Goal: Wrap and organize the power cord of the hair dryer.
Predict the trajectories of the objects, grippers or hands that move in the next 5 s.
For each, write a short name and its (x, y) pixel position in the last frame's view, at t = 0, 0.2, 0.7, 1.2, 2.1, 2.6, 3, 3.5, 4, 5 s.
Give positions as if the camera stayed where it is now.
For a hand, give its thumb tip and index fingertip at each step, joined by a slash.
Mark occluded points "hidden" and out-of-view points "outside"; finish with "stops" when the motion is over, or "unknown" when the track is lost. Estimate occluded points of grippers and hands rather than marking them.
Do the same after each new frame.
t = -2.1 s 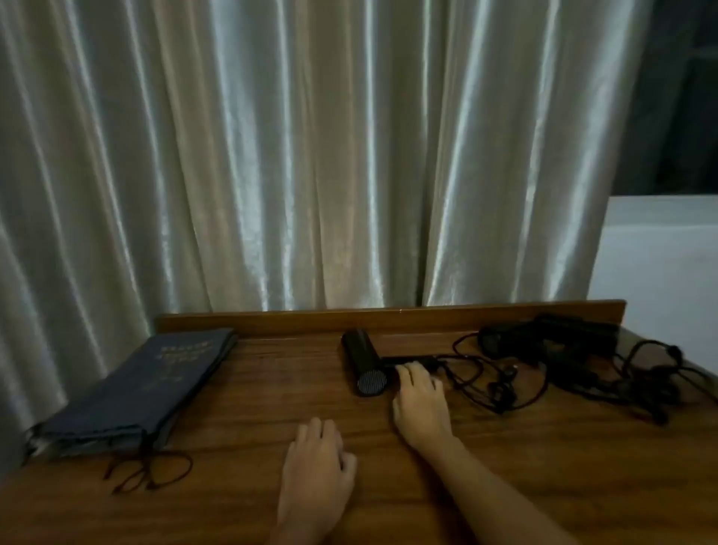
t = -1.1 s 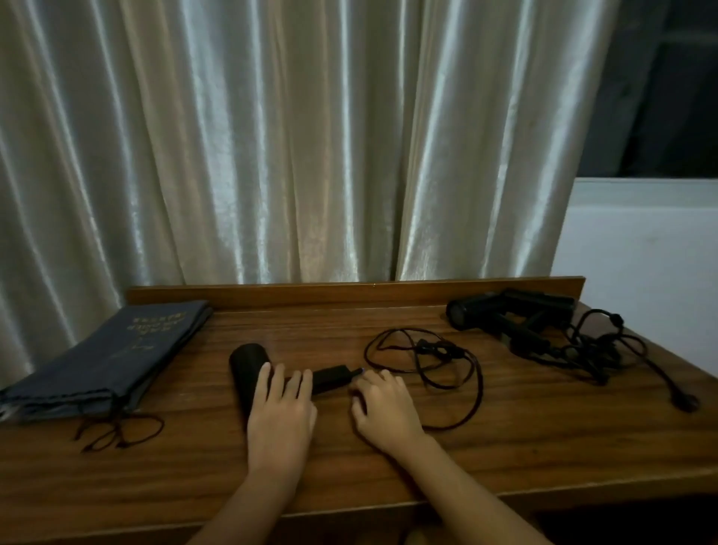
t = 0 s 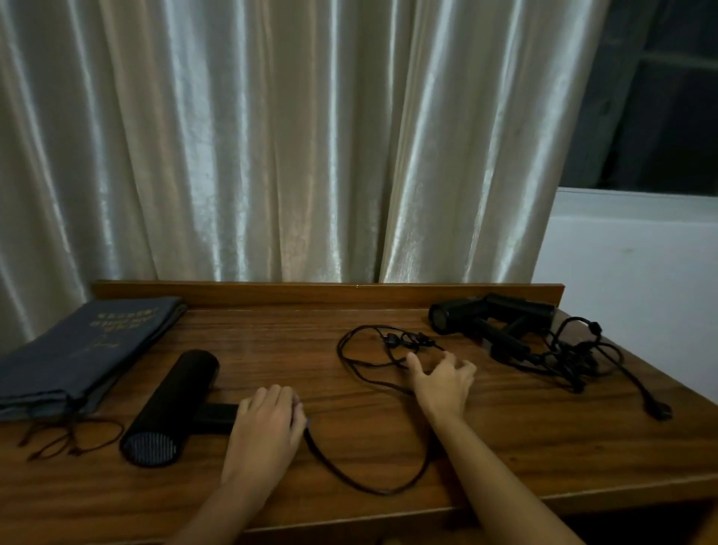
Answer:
black power cord with plug: (398, 382) (400, 380) (368, 411) (360, 417) (366, 417) (368, 419) (370, 419) (371, 422) (367, 422) (375, 420)
left hand: (306, 401)/(305, 400) (304, 405)/(303, 405) (326, 391)/(312, 351) (322, 394)/(309, 369) (332, 398)/(337, 354) (339, 406)/(364, 366) (358, 368)/(358, 367) (372, 374)/(366, 388) (355, 366)/(364, 373) (385, 401)/(370, 391)
right hand: (412, 353)/(450, 351) (430, 356)/(445, 346) (410, 386)/(390, 383) (376, 370)/(376, 372) (387, 378)/(381, 363) (391, 377)/(377, 366) (406, 371)/(388, 367) (405, 375)/(383, 363) (387, 375)/(378, 371) (405, 367)/(399, 362)

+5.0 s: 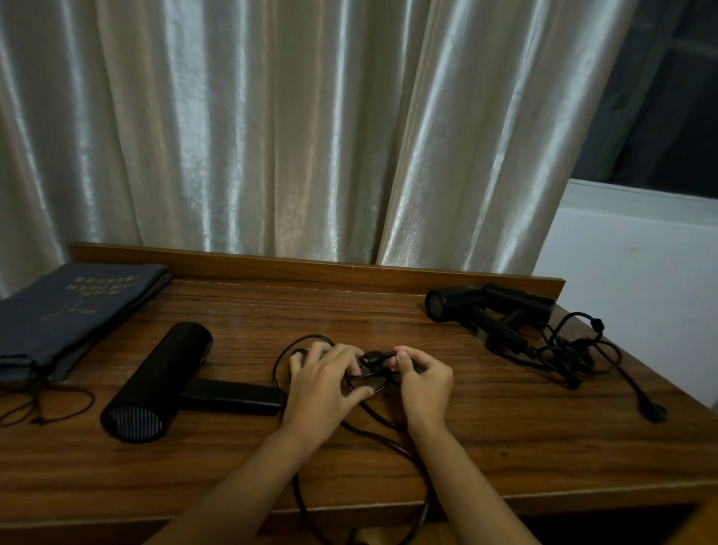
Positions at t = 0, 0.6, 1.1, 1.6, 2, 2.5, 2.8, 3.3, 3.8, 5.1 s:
black power cord with plug: (363, 405) (363, 409) (361, 396) (351, 403) (347, 396) (352, 404) (352, 404) (356, 397) (359, 402) (357, 378)
left hand: (375, 386)/(361, 375) (356, 363)/(352, 358) (349, 368)/(349, 357) (357, 375)/(355, 387) (388, 396)/(357, 378) (359, 367)/(354, 371) (359, 370)/(362, 371) (381, 383)/(372, 382) (361, 376)/(362, 382) (334, 368)/(333, 367)
right hand: (398, 352)/(393, 347) (423, 361)/(434, 338) (392, 362)/(419, 343) (358, 374)/(370, 367) (368, 367)/(381, 346) (385, 351)/(373, 378) (369, 368)/(412, 331) (421, 350)/(420, 347) (395, 356)/(404, 355) (478, 357)/(474, 362)

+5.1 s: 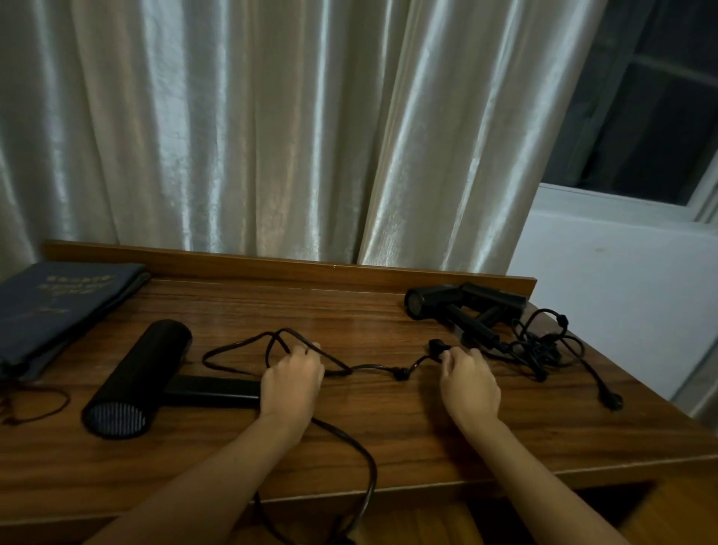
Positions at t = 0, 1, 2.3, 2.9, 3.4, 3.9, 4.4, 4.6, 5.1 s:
black power cord with plug: (337, 373) (374, 379) (340, 342) (344, 359) (354, 378) (348, 388) (334, 335) (328, 338) (324, 338)
left hand: (314, 363)/(313, 363) (238, 368)/(240, 371) (300, 296)/(319, 304) (294, 314)/(321, 280) (352, 364)/(345, 356) (328, 302)/(320, 310) (237, 248)/(252, 268) (219, 222)/(239, 241) (297, 174)/(323, 183)
right hand: (451, 351)/(449, 356) (435, 326)/(437, 314) (362, 318)/(358, 304) (389, 372)/(376, 381) (372, 383)/(370, 384) (381, 377)/(383, 365) (431, 360)/(424, 355) (432, 360)/(438, 345) (366, 328)/(348, 325)

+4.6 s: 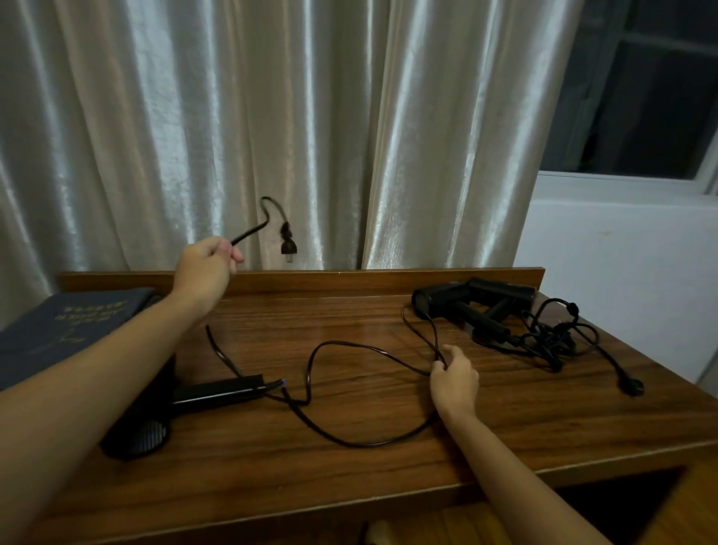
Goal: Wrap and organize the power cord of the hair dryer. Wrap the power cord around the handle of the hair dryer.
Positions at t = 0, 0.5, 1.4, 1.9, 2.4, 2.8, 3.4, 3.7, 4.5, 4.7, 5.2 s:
black folding hair dryer: (155, 406) (155, 406) (155, 406) (155, 406) (155, 406) (155, 406) (155, 406) (155, 406) (156, 373) (173, 366) (197, 357)
black power cord with plug: (337, 346) (328, 347) (460, 338) (457, 337) (459, 355) (459, 353) (414, 343) (369, 364) stops
left hand: (221, 242)/(241, 259) (291, 189)/(317, 195) (398, 423)/(394, 415) (406, 438)/(393, 424) (396, 430)/(391, 428) (396, 429)/(388, 428) (392, 411)/(374, 398) (345, 384)/(335, 376) (169, 359)/(149, 379) (193, 341)/(176, 352) (217, 345)/(205, 335)
right hand: (443, 360)/(448, 344) (371, 334)/(354, 333) (642, 159)/(621, 155) (616, 305)/(598, 303) (504, 346)/(497, 345) (499, 312)/(491, 315) (463, 355)/(469, 379) (380, 368)/(381, 379) (239, 355)/(233, 363) (258, 341)/(250, 345) (246, 340)/(241, 355)

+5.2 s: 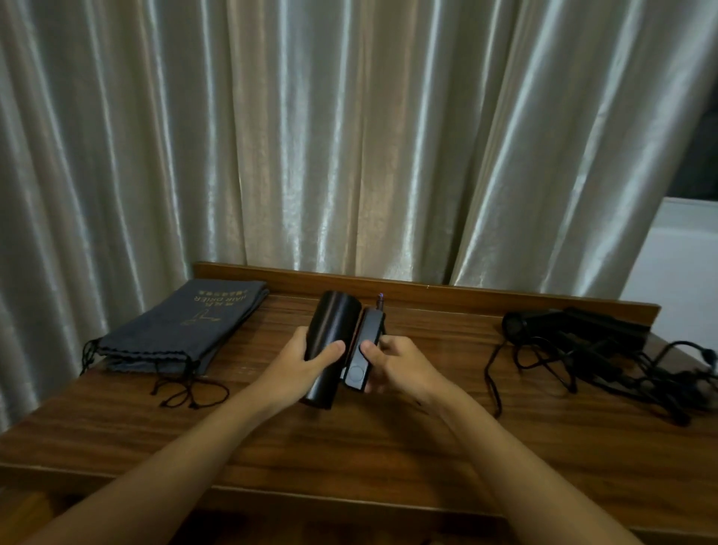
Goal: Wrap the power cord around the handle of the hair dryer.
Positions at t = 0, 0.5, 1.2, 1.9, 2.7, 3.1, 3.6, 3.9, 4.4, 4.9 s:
black folding hair dryer: (337, 348) (309, 300) (361, 344) (351, 358) (313, 303) (353, 348) (345, 328) (317, 294) (327, 305) (364, 346)
black power cord with plug: (496, 371) (454, 370) (512, 354) (474, 359) (452, 325) (469, 371) (463, 385) (455, 383) (399, 308) (407, 301)
left hand: (344, 341)/(330, 330) (306, 277)/(311, 295) (369, 339)/(363, 322) (351, 343)/(360, 356) (327, 300)/(293, 292) (354, 338)/(353, 328) (343, 315)/(356, 324) (313, 275)/(316, 292) (340, 298)/(318, 295) (366, 333)/(366, 324)
right hand: (365, 340)/(358, 353) (404, 380)/(397, 375) (388, 296)/(404, 296) (406, 296)/(411, 317) (396, 377)/(384, 360) (392, 297)/(402, 294) (402, 306)/(395, 314) (385, 363)/(379, 373) (406, 319)/(402, 308) (411, 294)/(410, 292)

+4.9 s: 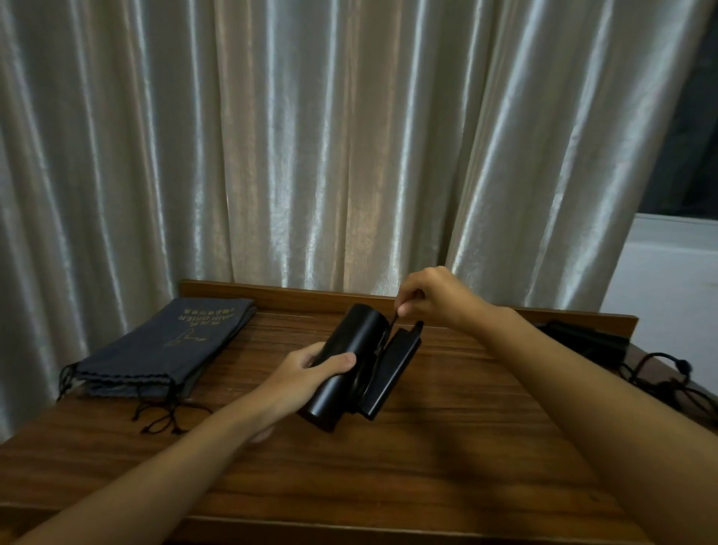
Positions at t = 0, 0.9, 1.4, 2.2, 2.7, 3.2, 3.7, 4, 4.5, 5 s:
black folding hair dryer: (351, 365) (314, 321) (343, 360) (317, 370) (338, 382) (353, 338) (317, 307) (335, 325) (366, 379) (346, 394)
black power cord with plug: (393, 321) (459, 422) (414, 400) (395, 422) (439, 389) (411, 392) (447, 396) (386, 359) (397, 340) (390, 335)
left hand: (353, 354)/(352, 344) (327, 321)/(293, 308) (360, 378)/(333, 345) (343, 377)/(301, 360) (357, 399)/(331, 368) (372, 337)/(355, 338) (344, 294)/(303, 307) (362, 340)/(318, 311) (389, 411)/(356, 361) (354, 398)/(361, 395)
right hand: (397, 312)/(396, 310) (371, 378)/(356, 367) (371, 342)/(386, 328) (392, 362)/(402, 375) (401, 319)/(413, 328) (400, 350)/(399, 369) (374, 415)/(373, 418) (396, 359)/(398, 355) (384, 346)/(419, 318) (405, 313)/(426, 333)

